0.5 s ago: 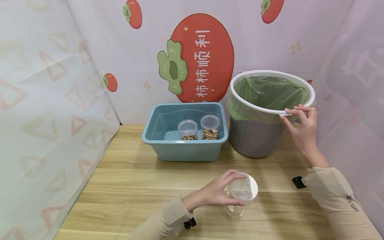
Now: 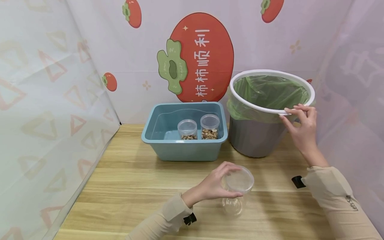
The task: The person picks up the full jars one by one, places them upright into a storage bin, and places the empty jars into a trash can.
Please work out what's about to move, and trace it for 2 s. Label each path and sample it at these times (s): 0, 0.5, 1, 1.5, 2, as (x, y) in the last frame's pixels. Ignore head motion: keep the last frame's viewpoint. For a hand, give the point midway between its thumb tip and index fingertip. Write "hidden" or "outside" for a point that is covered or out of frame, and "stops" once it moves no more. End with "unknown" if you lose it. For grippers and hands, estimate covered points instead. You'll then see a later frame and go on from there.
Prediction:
empty clear plastic jar with lid: (236, 191) (233, 177) (227, 155) (224, 127) (222, 99)
left hand: (242, 184) (236, 168) (225, 144) (211, 113) (202, 82)

